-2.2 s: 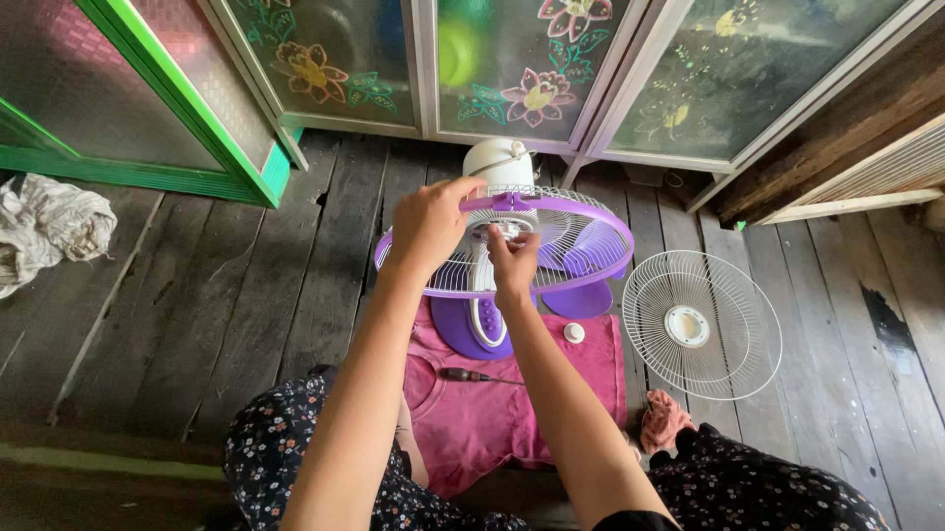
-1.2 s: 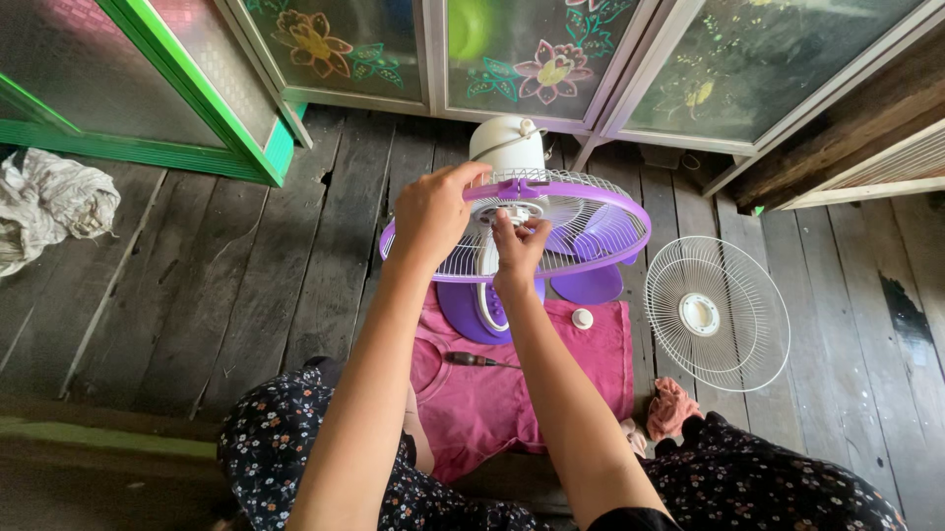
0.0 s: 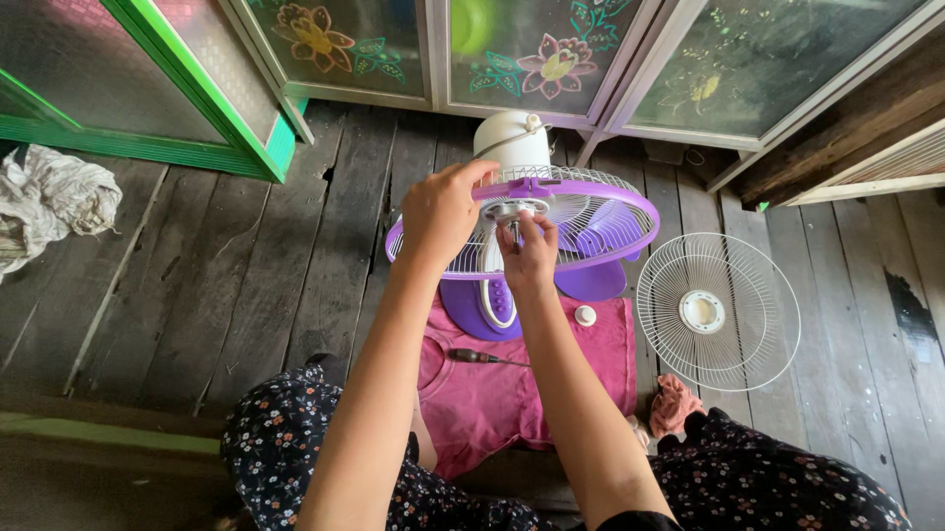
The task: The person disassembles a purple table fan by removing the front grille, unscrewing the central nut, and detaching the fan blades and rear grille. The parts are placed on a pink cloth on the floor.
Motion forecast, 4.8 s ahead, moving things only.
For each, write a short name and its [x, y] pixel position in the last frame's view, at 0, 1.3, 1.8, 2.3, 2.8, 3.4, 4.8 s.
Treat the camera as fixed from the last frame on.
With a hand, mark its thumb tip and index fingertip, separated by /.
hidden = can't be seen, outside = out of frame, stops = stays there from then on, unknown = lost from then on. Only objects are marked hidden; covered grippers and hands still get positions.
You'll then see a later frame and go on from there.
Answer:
right hand: [526, 217]/[534, 217] [544, 223]/[534, 219] [542, 230]/[518, 233] [549, 222]/[541, 219] [544, 227]/[511, 226] [556, 227]/[556, 221] [536, 221]/[534, 226]

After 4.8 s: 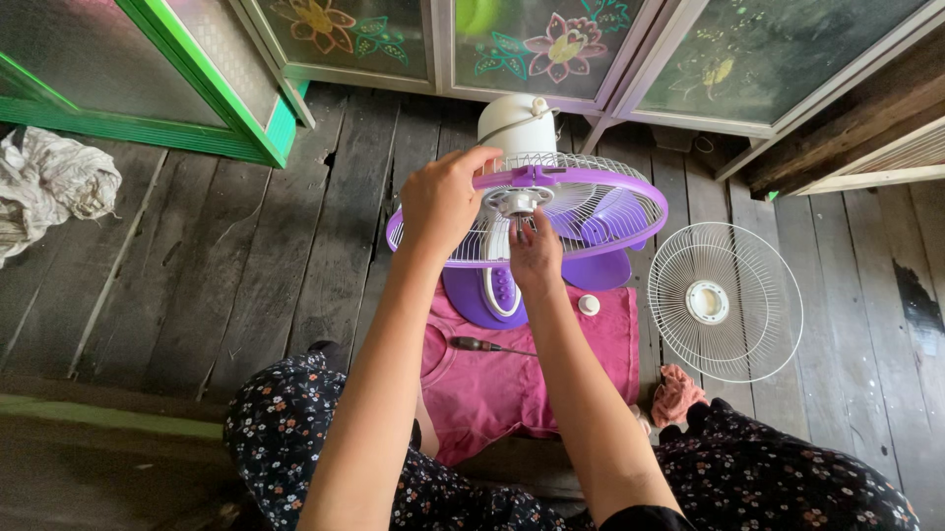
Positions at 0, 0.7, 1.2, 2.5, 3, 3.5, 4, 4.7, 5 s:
white wire rear grille with slotted hub: [524, 201] [524, 202] [525, 201] [525, 202] [524, 202] [523, 201] [530, 204] [559, 193] [540, 195]
purple plastic rim ring: [527, 218] [527, 218] [527, 219] [526, 218] [526, 219] [526, 218] [532, 222] [556, 211] [533, 208]
white lobed plastic lock nut: [520, 204] [520, 205] [519, 204] [520, 207] [518, 210] [516, 231] [544, 283] [589, 331] [582, 334]
left hand: [479, 181]/[496, 151] [476, 183]/[496, 152] [476, 182]/[497, 151] [478, 181]/[497, 150] [477, 184]/[495, 153] [474, 183]/[496, 152] [481, 184]/[502, 155] [492, 167]/[504, 145] [467, 180]/[483, 157]
right hand: [540, 210]/[538, 215] [545, 212]/[548, 211] [539, 206]/[512, 205] [547, 209]/[518, 204] [529, 211]/[535, 210] [520, 227]/[525, 224] [562, 275]/[560, 275] [593, 333]/[594, 327] [588, 336]/[591, 335]

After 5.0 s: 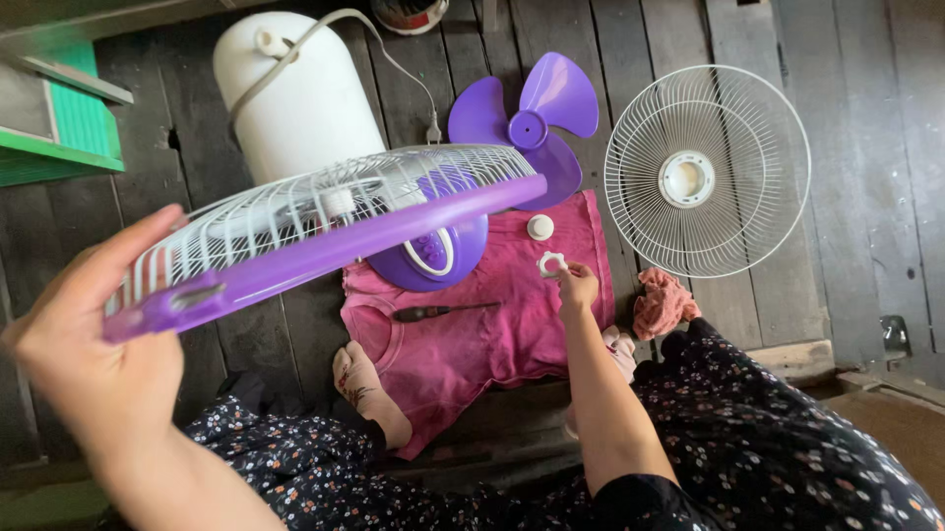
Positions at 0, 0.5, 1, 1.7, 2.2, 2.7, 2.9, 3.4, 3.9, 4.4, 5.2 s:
white wire rear grille with slotted hub: [332, 214] [340, 238] [331, 230] [298, 309] [277, 291] [315, 242] [316, 244] [323, 264] [365, 319] [399, 390] [450, 371]
purple plastic rim ring: [328, 243] [329, 284] [334, 258] [318, 325] [307, 315] [296, 327] [297, 331] [300, 357] [339, 421] [428, 412] [456, 382]
white lobed plastic lock nut: [552, 264] [549, 260] [545, 256] [542, 294] stops
left hand: [154, 262]/[155, 215] [252, 334]/[180, 242] [169, 273]/[155, 233] [103, 333]/[89, 297] [107, 299]/[90, 266] [90, 300]/[63, 273] [95, 301]/[65, 275] [99, 327]/[73, 302] [148, 394]/[131, 372] [243, 424]/[240, 397] [306, 369]/[320, 346]
right hand: [560, 266]/[564, 262] [555, 268]/[558, 259] [522, 267]/[520, 257] [380, 284]/[380, 257] [378, 280]/[381, 249] [365, 268]/[371, 230] [364, 262]/[368, 225] [367, 273]/[369, 239] [412, 325]/[411, 292] [537, 352]/[599, 341] [601, 337]/[606, 313]

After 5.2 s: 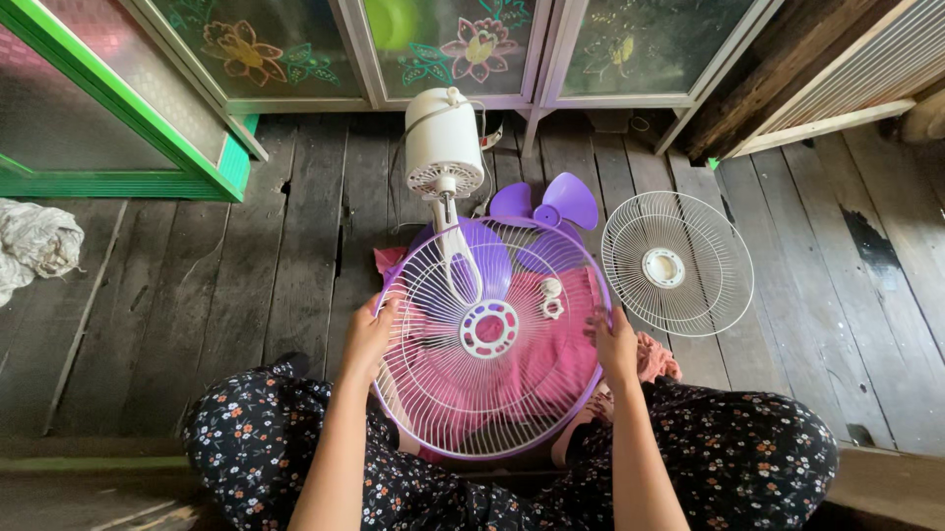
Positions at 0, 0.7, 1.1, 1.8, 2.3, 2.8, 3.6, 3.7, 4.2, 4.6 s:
white wire rear grille with slotted hub: [489, 329] [489, 335] [488, 337] [491, 340] [519, 313] [522, 311] [519, 306] [519, 302] [512, 303] [524, 304]
purple plastic rim ring: [492, 338] [492, 344] [491, 344] [494, 347] [519, 313] [521, 310] [516, 298] [517, 295] [508, 297] [518, 301]
left hand: [395, 301]/[401, 297] [383, 296]/[395, 291] [379, 304]/[389, 299] [385, 302]/[385, 300] [585, 397]/[573, 362] [564, 373]/[562, 363] [560, 356]/[556, 347] [559, 354]/[559, 337] [566, 342]/[568, 321] [566, 340]/[566, 328]
right hand: [597, 318]/[600, 305] [601, 315]/[593, 305] [612, 304]/[595, 294] [616, 308]/[580, 313] [619, 313]/[609, 317] [611, 311]/[601, 315] [601, 310]/[596, 308] [597, 312]/[596, 306] [583, 316]/[585, 307] [579, 325]/[588, 312]

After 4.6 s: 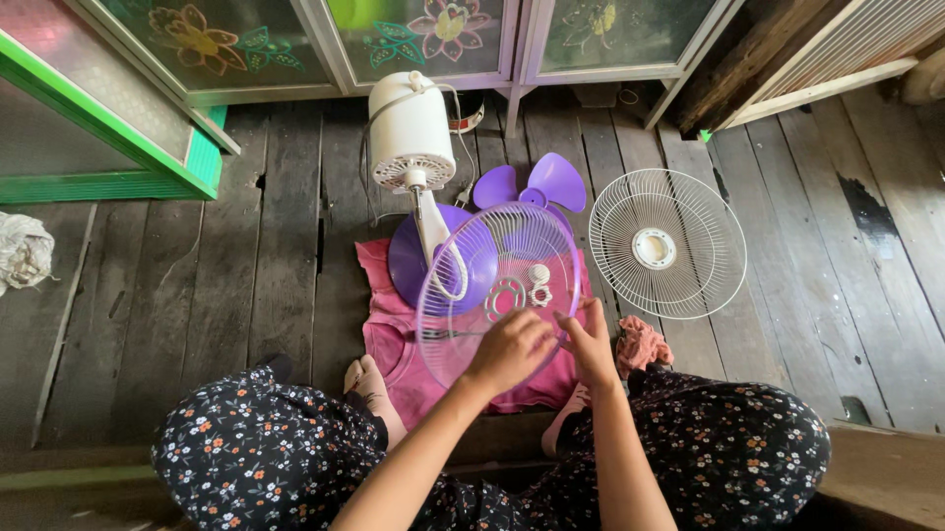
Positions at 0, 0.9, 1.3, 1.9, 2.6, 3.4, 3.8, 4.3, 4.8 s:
white wire rear grille with slotted hub: [505, 299] [503, 323] [496, 334] [498, 319] [488, 339] [489, 320] [492, 315] [497, 316] [502, 325]
purple plastic rim ring: [499, 296] [503, 335] [497, 346] [497, 331] [490, 349] [492, 331] [494, 323] [498, 324] [501, 334]
left hand: [548, 336]/[548, 323] [445, 270]/[454, 256] [445, 271]/[449, 264] [400, 269]/[406, 257] [396, 302]/[394, 282] [384, 279]/[376, 260] [383, 283]/[377, 269] [392, 284]/[384, 266] [393, 298]/[386, 280]
right hand: [563, 319]/[572, 305] [574, 317]/[575, 312] [566, 310]/[567, 306] [585, 299]/[583, 293] [583, 305]/[581, 305] [584, 308]/[582, 309] [598, 306]/[599, 310] [605, 305]/[606, 311] [621, 300]/[621, 310]

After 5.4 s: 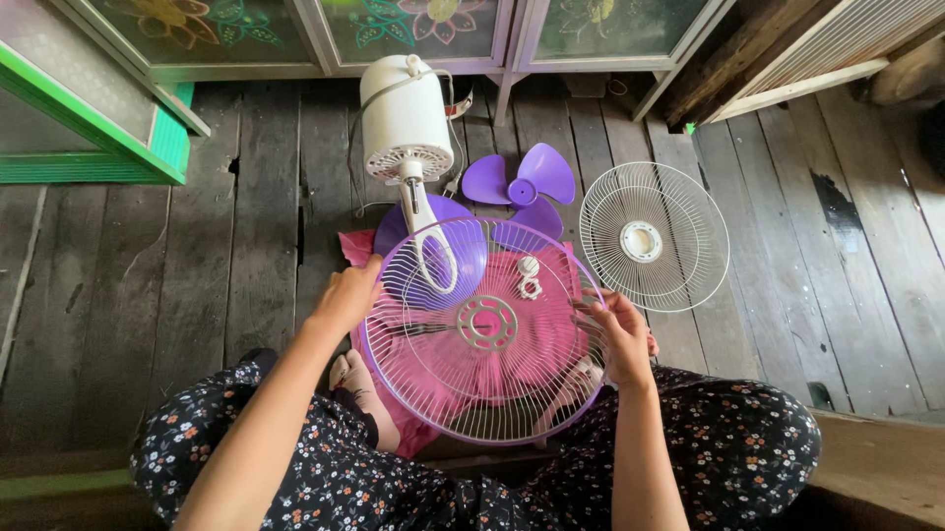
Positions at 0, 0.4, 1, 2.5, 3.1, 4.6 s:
white wire rear grille with slotted hub: [486, 323] [540, 305] [730, 250] [710, 341] [687, 339] [664, 354]
purple plastic rim ring: [484, 330] [497, 331] [582, 281] [562, 159] [601, 141] [601, 141]
white wire front grille with solid hub: [642, 240] [642, 240] [642, 240] [642, 240] [628, 242] [629, 217]
left hand: [378, 283]/[376, 265] [404, 269]/[389, 261] [429, 271]/[427, 276] [462, 271]/[445, 275] [567, 299]/[558, 299] [472, 325]/[467, 322]
right hand: [597, 305]/[595, 309] [609, 296]/[601, 300] [828, 254]/[848, 257] [767, 422]/[772, 428] [742, 418]/[751, 423] [743, 420]/[752, 420]

